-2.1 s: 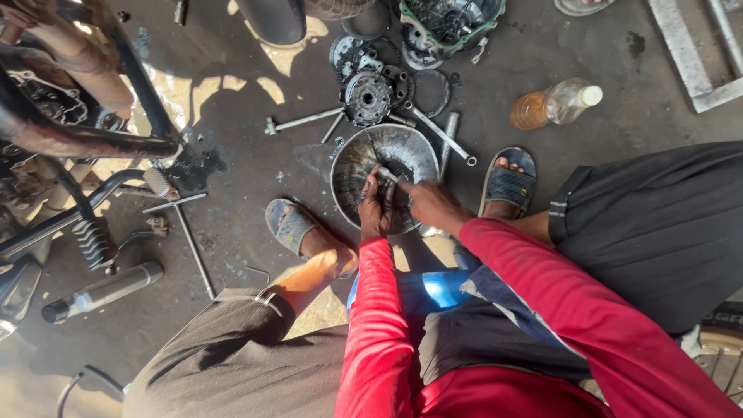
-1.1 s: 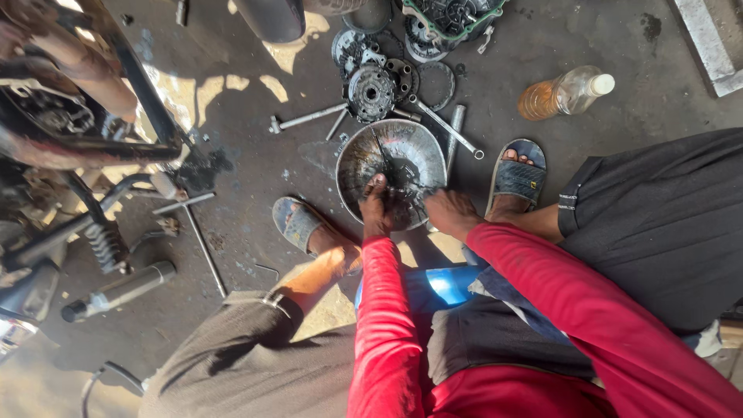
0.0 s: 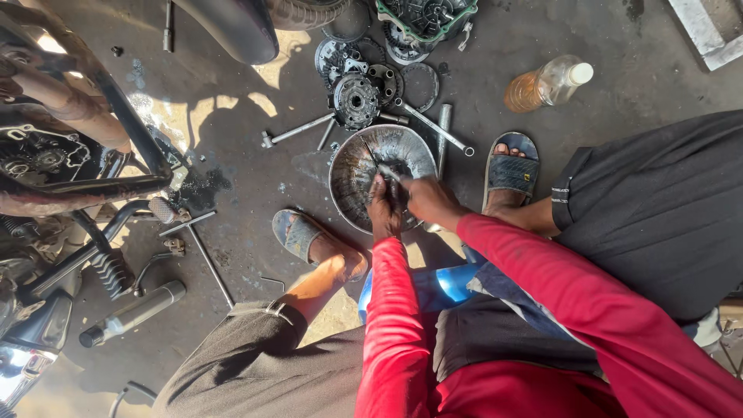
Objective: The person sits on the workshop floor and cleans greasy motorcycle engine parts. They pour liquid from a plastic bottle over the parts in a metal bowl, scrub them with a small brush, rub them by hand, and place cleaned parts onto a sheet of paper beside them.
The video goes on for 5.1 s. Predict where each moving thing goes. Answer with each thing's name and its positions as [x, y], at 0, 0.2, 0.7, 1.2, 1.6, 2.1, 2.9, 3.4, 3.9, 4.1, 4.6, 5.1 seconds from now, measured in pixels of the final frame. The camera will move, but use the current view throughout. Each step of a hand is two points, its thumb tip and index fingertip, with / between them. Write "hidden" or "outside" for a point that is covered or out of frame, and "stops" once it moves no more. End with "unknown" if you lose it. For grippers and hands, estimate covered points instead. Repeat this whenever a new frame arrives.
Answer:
clear plastic bottle of amber liquid: [547, 85] [547, 85] [547, 85] [530, 67] [504, 32] [452, 79] [443, 85] [436, 89] [437, 82] [441, 73] stops
small toothbrush-style brush: [397, 176] [391, 188] [412, 201] stops
small metal engine part: [384, 182] [381, 181] [377, 179] [378, 183] [385, 180] [388, 177] [391, 170] stops
left hand: [376, 169]/[379, 164] [369, 168]/[375, 164] [376, 174]/[378, 169] [388, 172]/[382, 168] [394, 174]/[390, 168] [386, 168]/[395, 164] [389, 165]/[395, 159] [398, 155]/[406, 166] [393, 155]/[406, 165] [396, 158]/[400, 156] [404, 165]/[401, 154] [404, 163]/[398, 158]
right hand: [413, 197]/[402, 186] [413, 203]/[399, 190] [473, 119]/[474, 105] [521, 98]/[535, 82] [454, 102]/[450, 27] [427, 141]/[426, 89] [421, 143]/[426, 87] [418, 148]/[422, 95] [417, 142]/[422, 88] [419, 131]/[422, 81] [416, 135]/[416, 92] [418, 135]/[417, 89]

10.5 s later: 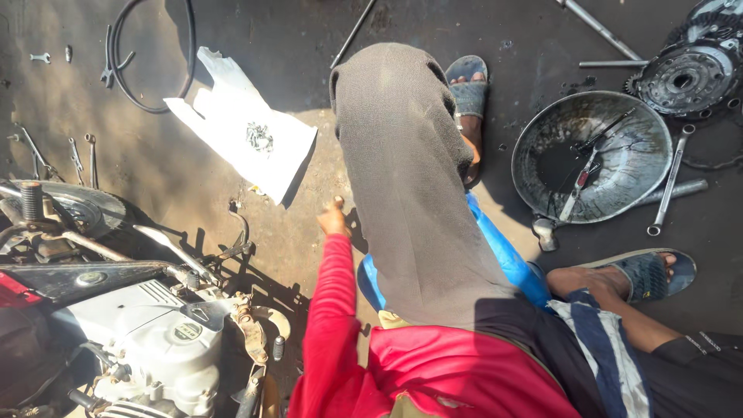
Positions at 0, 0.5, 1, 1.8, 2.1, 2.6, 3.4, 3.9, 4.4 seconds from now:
small metal engine part: [338, 202] [255, 190] hidden hidden hidden hidden hidden hidden hidden
thin dark metal shaft: [605, 131] [605, 131] [605, 131] [588, 139] [601, 133] [619, 144] [678, 172] [636, 175] [634, 167]
left hand: [336, 188]/[335, 190] [261, 183]/[264, 184] [281, 50]/[280, 25] [589, 150]/[576, 133] [600, 151]/[605, 143] [600, 166]/[603, 170] [640, 191]/[662, 165] [626, 184]/[628, 173] [602, 166]/[605, 160]

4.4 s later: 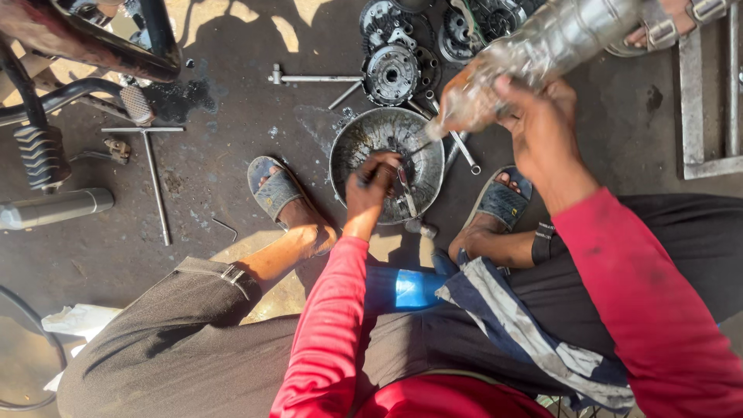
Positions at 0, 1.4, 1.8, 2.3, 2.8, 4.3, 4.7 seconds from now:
clear plastic bottle of amber liquid: [536, 56] [567, 126] stops
small toothbrush-style brush: [407, 194] [398, 167] [401, 191] [384, 173] [386, 172] [385, 162] [389, 161]
thin dark metal shaft: [409, 154] [360, 154] [365, 157] [373, 166] [381, 163] [390, 149] hidden
left hand: [395, 166]/[396, 159] [355, 159]/[360, 148] [361, 167]/[363, 151] [385, 172]/[380, 155] [389, 176]/[388, 157] [391, 169]/[388, 147] [389, 159]/[392, 135]
right hand: [506, 89]/[511, 68] [409, 178]/[407, 169] [413, 198]/[412, 201] [402, 186]/[386, 162] [412, 187]/[392, 162] [418, 179]/[393, 154] [422, 169]/[401, 147]

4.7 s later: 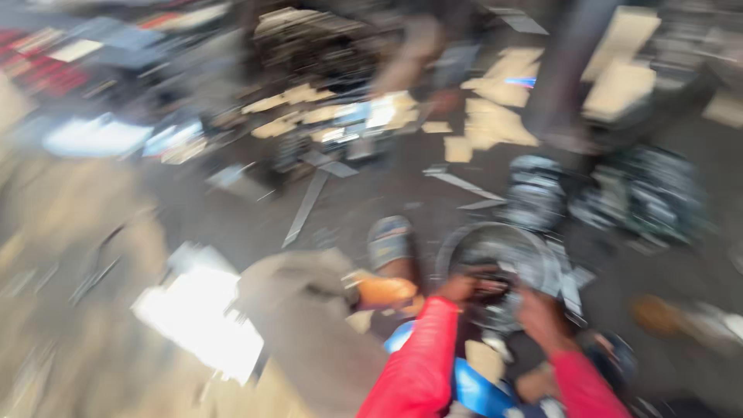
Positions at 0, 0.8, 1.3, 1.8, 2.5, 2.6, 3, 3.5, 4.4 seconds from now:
small toothbrush-style brush: [499, 276] [504, 277] [512, 291] [501, 298] [487, 282] [494, 275] [496, 276] [507, 291] [507, 285]
thin dark metal shaft: hidden hidden [482, 268] [474, 266] [476, 269] [477, 267] [474, 268] [463, 259] [477, 260]
left hand: [500, 276]/[509, 258] [492, 276]/[498, 266] [480, 275]/[480, 268] [475, 270]/[477, 270] [476, 280]/[480, 266] [478, 285]/[485, 267] [478, 284]/[484, 269] [470, 269]/[470, 253] [479, 266]/[487, 259]
right hand: [522, 300]/[512, 272] [516, 306]/[508, 276] [521, 313]/[517, 292] [509, 321]/[506, 307] [501, 300]/[493, 282] [506, 295]/[498, 277] [508, 298]/[500, 277] [514, 311]/[514, 289] [517, 304]/[510, 285]

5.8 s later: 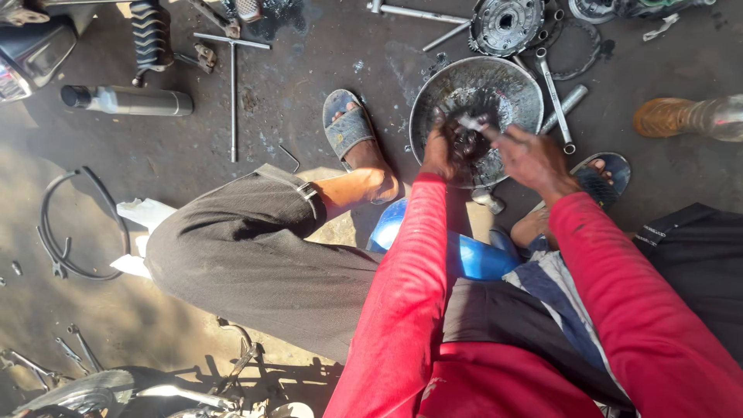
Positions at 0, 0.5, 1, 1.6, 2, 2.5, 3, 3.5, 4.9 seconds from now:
clear plastic bottle of amber liquid: [694, 118] [694, 118] [694, 118] [694, 118] [694, 118] [694, 118] [694, 118] [694, 118] [713, 131]
small toothbrush-style brush: [478, 127] [482, 132] [477, 118] [495, 103] [497, 113] [486, 130] [488, 105] [465, 130] [486, 125]
thin dark metal shaft: hidden [447, 128] [449, 115] [464, 119] [458, 118] [457, 119] [456, 111] [459, 110] [443, 113]
left hand: [439, 103]/[472, 106] [453, 118]/[456, 115] [446, 120]/[449, 103] [458, 134]/[464, 106] [461, 132]/[457, 109] [442, 116]/[449, 108] [437, 112]/[453, 107] [438, 110]/[452, 111] [462, 106]/[468, 103]
right hand: [501, 147]/[483, 130] [496, 159]/[490, 133] [492, 139]/[485, 125] [507, 126]/[499, 109] [513, 145]/[508, 123] [504, 152]/[504, 151] [503, 128]/[499, 113] [486, 142]/[479, 128] [678, 148]/[693, 127]

